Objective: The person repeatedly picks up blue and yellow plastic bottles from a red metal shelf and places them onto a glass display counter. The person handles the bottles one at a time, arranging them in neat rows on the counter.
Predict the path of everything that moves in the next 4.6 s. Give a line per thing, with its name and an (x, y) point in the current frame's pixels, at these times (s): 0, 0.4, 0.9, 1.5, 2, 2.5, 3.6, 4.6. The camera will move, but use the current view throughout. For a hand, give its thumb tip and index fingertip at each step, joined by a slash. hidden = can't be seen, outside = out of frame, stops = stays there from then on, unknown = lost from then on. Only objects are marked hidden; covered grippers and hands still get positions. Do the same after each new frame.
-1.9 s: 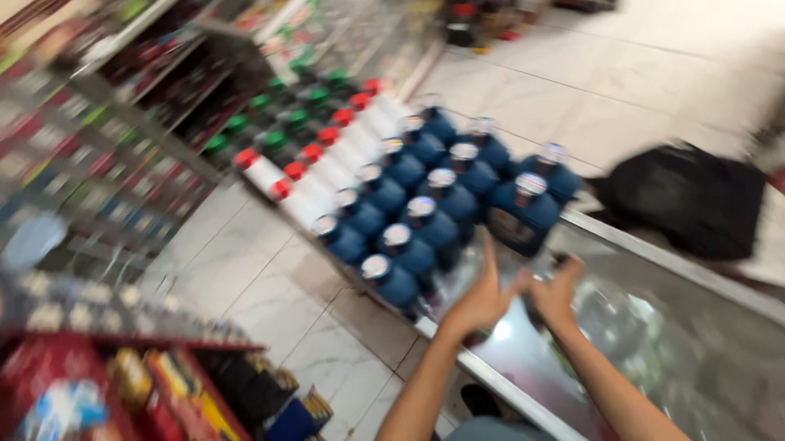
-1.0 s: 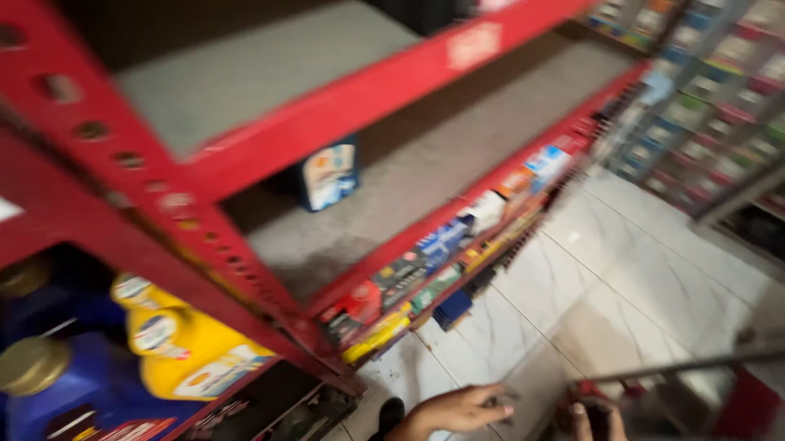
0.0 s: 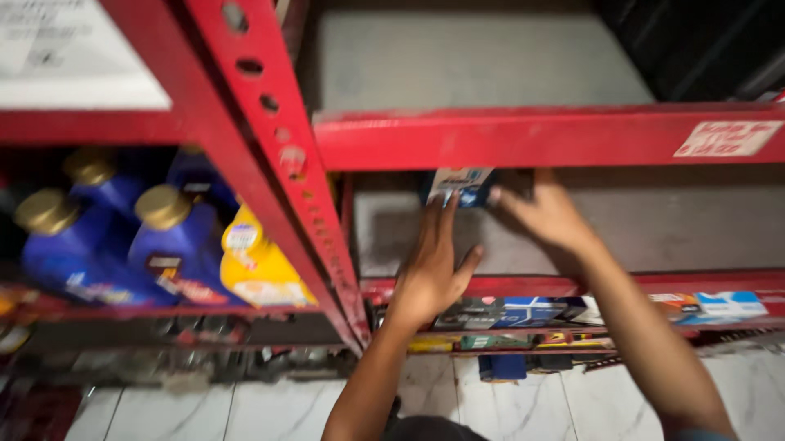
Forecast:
blue oil bottle with white cap: (460, 186) (461, 181) (517, 281) (565, 356) outside outside outside outside
left hand: (482, 248)/(449, 194) (458, 224)/(418, 180) (481, 290)/(457, 242) (546, 344)/(530, 302) outside outside outside unknown
right hand: (495, 193)/(518, 144) (460, 181)/(486, 132) (513, 230)/(517, 188) (561, 369)/(584, 319) outside outside outside outside

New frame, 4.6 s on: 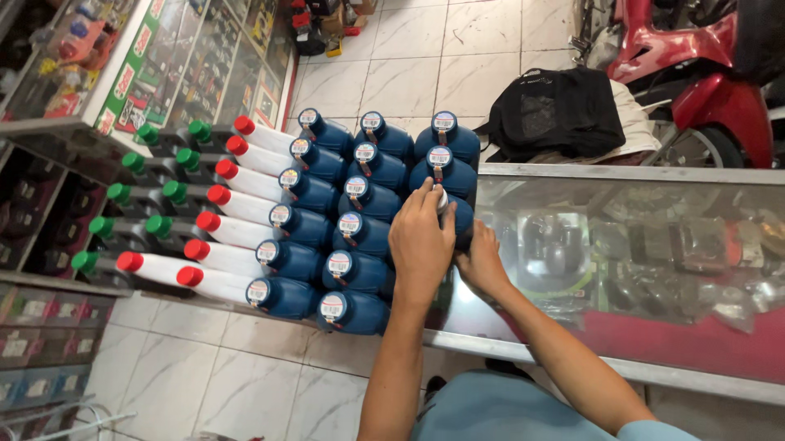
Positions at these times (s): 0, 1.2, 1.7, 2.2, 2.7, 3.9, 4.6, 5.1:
blue oil bottle with white cap: (449, 218) hidden hidden hidden hidden hidden (428, 232) (428, 232)
blue oil bottle with white cap: hidden hidden hidden outside outside outside outside (402, 392)
left hand: (451, 205)/(438, 190) outside outside outside outside outside outside outside/(376, 414)
right hand: (452, 250)/(468, 216) (363, 406)/(354, 391) outside outside outside outside outside/(335, 425) (444, 403)/(423, 350)

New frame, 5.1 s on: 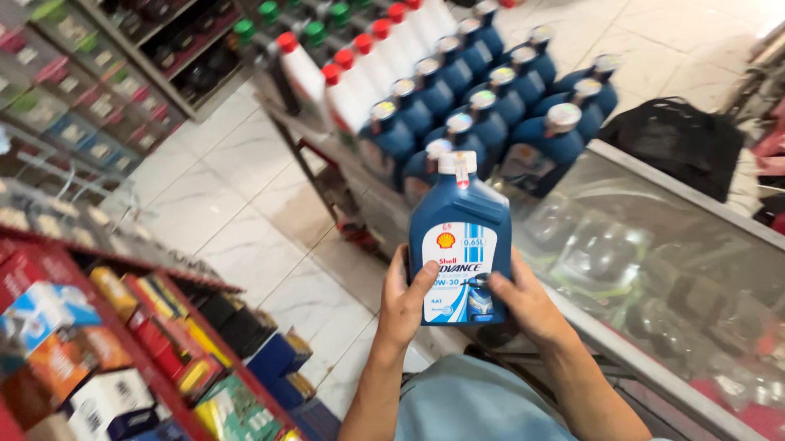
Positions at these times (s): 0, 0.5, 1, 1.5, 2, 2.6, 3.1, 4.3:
blue oil bottle with white cap: (460, 249) (538, 246) (558, 234) (549, 205) (530, 189) (541, 168) (537, 160) (537, 160)
left hand: (435, 262)/(433, 249) (546, 269)/(526, 219) (535, 238)/(532, 197) (508, 234)/(510, 195) (548, 195)/(542, 157) (552, 160)/(545, 135) (465, 279)/(445, 270) outside
right hand: (489, 275)/(485, 237) (521, 278)/(541, 241) (549, 247)/(548, 236) (535, 234)/(559, 215) (509, 240)/(530, 212) (526, 219)/(534, 196) (521, 214)/(534, 200) outside

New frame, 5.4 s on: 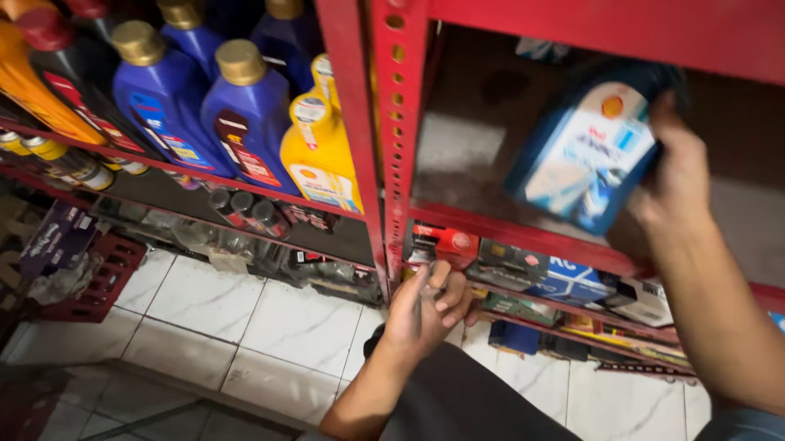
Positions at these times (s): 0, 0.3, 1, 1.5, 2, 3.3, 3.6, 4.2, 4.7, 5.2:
blue oil bottle with white cap: (591, 147) (579, 266) (510, 381) (440, 383) outside outside outside outside outside outside
left hand: (421, 265)/(431, 289) (461, 277)/(461, 297) (517, 365)/(520, 344) (448, 361)/(454, 360) outside outside outside outside outside outside
right hand: (658, 99)/(620, 91) (643, 239)/(620, 209) (540, 368)/(553, 356) (468, 397)/(479, 406) outside outside outside outside outside outside

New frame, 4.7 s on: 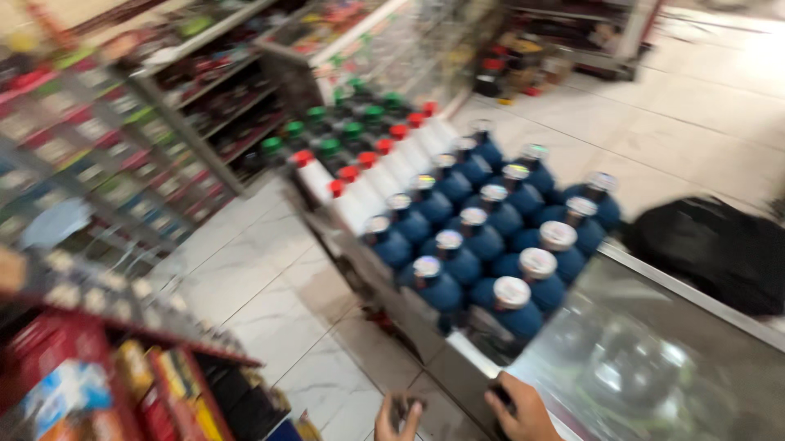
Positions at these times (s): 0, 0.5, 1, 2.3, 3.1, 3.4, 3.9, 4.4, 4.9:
blue oil bottle with white cap: hidden hidden hidden outside outside outside outside (466, 388) (497, 381)
left hand: (420, 393)/(416, 388) (331, 438)/outside outside outside outside outside outside (454, 409)/(449, 351) (519, 371)/(507, 305)
right hand: (487, 395)/(495, 390) (353, 423)/(357, 408) outside outside outside outside (342, 436)/(347, 422) (461, 419)/(496, 378) (480, 394)/(535, 375)

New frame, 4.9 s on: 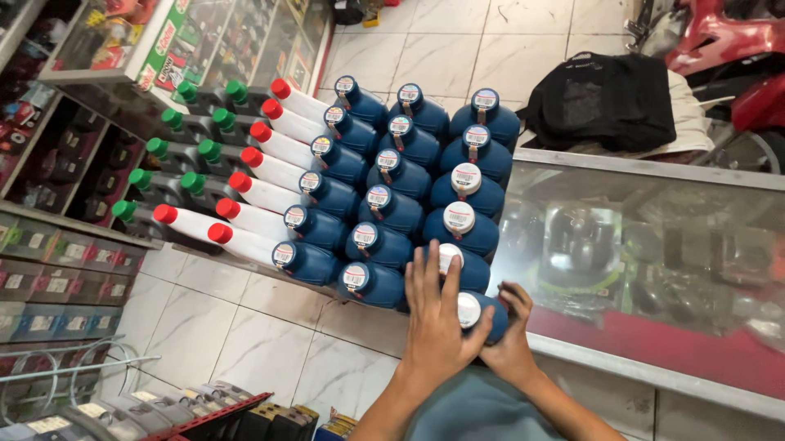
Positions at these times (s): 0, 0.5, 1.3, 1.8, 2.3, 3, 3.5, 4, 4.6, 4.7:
blue oil bottle with white cap: (476, 317) (468, 316) (459, 310) (455, 304) hidden hidden hidden hidden hidden hidden
left hand: (491, 308)/(453, 254) (473, 304)/(456, 248) (469, 317)/(430, 262) (393, 373)/(369, 360) outside outside outside outside outside outside
right hand: (467, 333)/(506, 292) (460, 331)/(500, 282) (458, 340)/(509, 277) (482, 391)/(483, 360) outside outside unknown

